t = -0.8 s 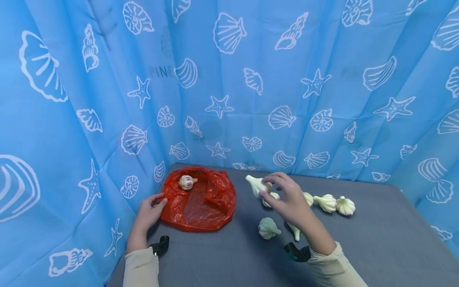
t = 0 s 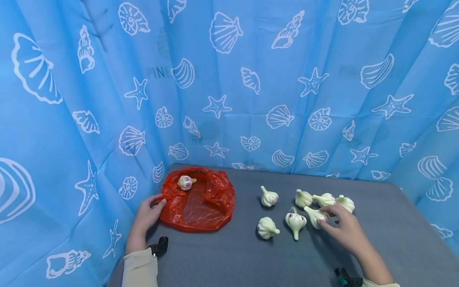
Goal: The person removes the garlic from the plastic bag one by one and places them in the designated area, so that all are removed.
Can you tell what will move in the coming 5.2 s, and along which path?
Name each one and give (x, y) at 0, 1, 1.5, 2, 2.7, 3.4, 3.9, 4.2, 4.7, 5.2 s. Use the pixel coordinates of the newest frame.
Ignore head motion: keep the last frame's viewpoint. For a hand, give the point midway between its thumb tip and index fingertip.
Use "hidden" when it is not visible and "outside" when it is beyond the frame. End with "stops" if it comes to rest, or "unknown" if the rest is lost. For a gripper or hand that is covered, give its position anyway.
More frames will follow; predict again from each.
white garlic bulb: (186, 183) (186, 183) (186, 183) (186, 183) (185, 183) (186, 184) (187, 188) (187, 186) (219, 179) (326, 204)
right hand: (322, 217) (304, 204) (250, 192) (204, 186) (188, 186) (190, 190) (190, 188) (189, 186) (225, 180) (328, 203)

